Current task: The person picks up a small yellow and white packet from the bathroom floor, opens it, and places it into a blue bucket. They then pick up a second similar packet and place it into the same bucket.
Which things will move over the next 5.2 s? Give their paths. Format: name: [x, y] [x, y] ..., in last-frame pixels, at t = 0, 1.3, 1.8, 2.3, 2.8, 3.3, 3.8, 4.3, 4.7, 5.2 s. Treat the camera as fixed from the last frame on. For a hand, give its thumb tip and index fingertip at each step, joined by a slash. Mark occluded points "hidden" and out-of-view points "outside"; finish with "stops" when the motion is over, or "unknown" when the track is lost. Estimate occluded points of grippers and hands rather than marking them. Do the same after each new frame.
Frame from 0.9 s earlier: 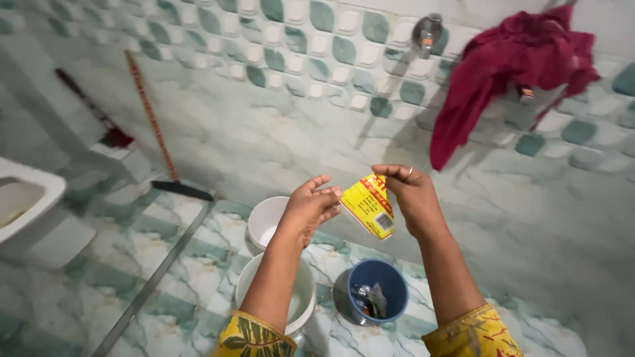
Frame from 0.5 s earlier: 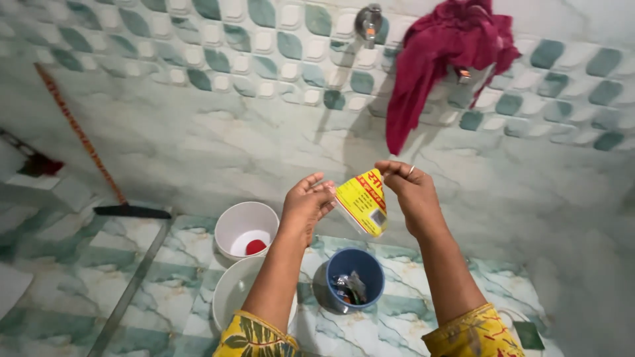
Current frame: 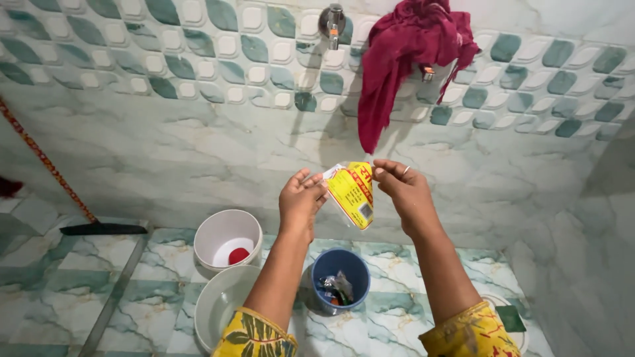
yellow and white packet: [350, 193] [396, 181] [390, 194] [382, 199] [375, 200] [367, 203] [366, 220] [363, 243] [358, 255] [356, 272]
left hand: [323, 186]/[309, 170] [384, 192]/[370, 169] [377, 199]/[369, 184] [369, 198]/[360, 185] [362, 199]/[357, 188] [355, 202]/[351, 195] [348, 217]/[344, 210] [344, 244]/[339, 242] [339, 262]/[333, 260] [333, 287]/[328, 284]
right hand: [379, 173]/[374, 165] [417, 177]/[407, 164] [400, 194]/[396, 177] [384, 206]/[382, 187] [377, 207]/[376, 190] [379, 208]/[375, 201] [379, 223]/[378, 224] [376, 252]/[376, 253] [373, 263]/[373, 264] [368, 283]/[367, 283]

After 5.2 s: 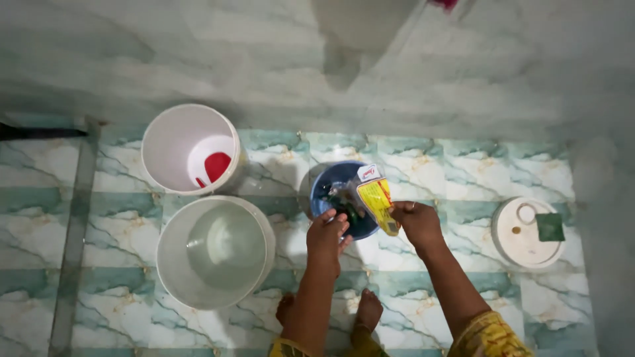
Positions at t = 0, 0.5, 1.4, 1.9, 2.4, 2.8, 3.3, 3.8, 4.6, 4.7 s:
yellow and white packet: [377, 201] [368, 209] [339, 194] [342, 191] [340, 191] [341, 191] [342, 196] [314, 185] [153, 178] [129, 181]
blue plastic bucket: [345, 200] [345, 200] [345, 200] [364, 190] [362, 190] [362, 191] [361, 190] [334, 188] [145, 185] [118, 187]
left hand: [341, 219]/[335, 211] [342, 235]/[338, 230] [337, 229]/[324, 224] [341, 222]/[335, 215] [341, 223]/[341, 219] [340, 220]/[341, 219] [339, 227]/[341, 222] [310, 228]/[311, 219] [152, 234]/[153, 223] [130, 238]/[131, 228]
right hand: [392, 211]/[391, 209] [378, 217]/[381, 216] [384, 209]/[392, 200] [396, 218]/[407, 206] [388, 220]/[389, 213] [387, 220]/[388, 213] [394, 214]/[393, 208] [380, 219]/[385, 212] [239, 210]/[246, 205] [218, 210]/[223, 206]

